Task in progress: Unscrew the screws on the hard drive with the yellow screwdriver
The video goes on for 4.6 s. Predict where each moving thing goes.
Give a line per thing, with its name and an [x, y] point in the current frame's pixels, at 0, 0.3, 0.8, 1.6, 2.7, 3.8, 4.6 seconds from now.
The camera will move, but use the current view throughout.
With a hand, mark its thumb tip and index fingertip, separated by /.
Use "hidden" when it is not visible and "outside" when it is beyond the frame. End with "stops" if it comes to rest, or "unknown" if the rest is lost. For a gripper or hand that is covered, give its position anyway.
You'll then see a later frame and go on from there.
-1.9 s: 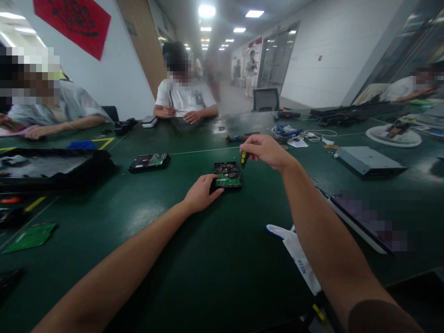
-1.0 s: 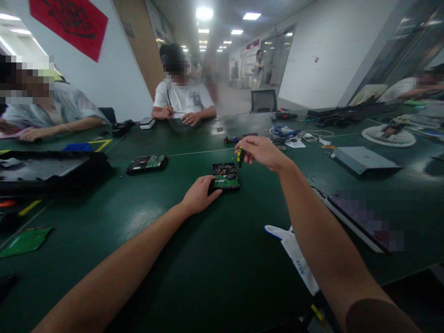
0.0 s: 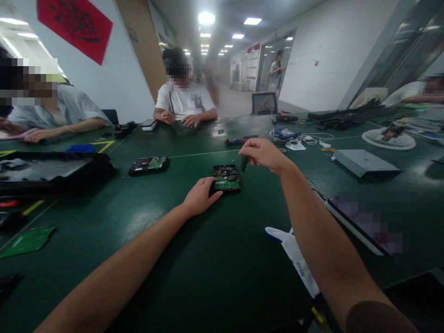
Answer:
left hand: [221, 192]/[218, 179] [221, 192]/[218, 179] [221, 192]/[218, 179] [221, 192]/[218, 178] [221, 189]/[218, 178] [214, 172]/[215, 173] [216, 174]/[216, 174]

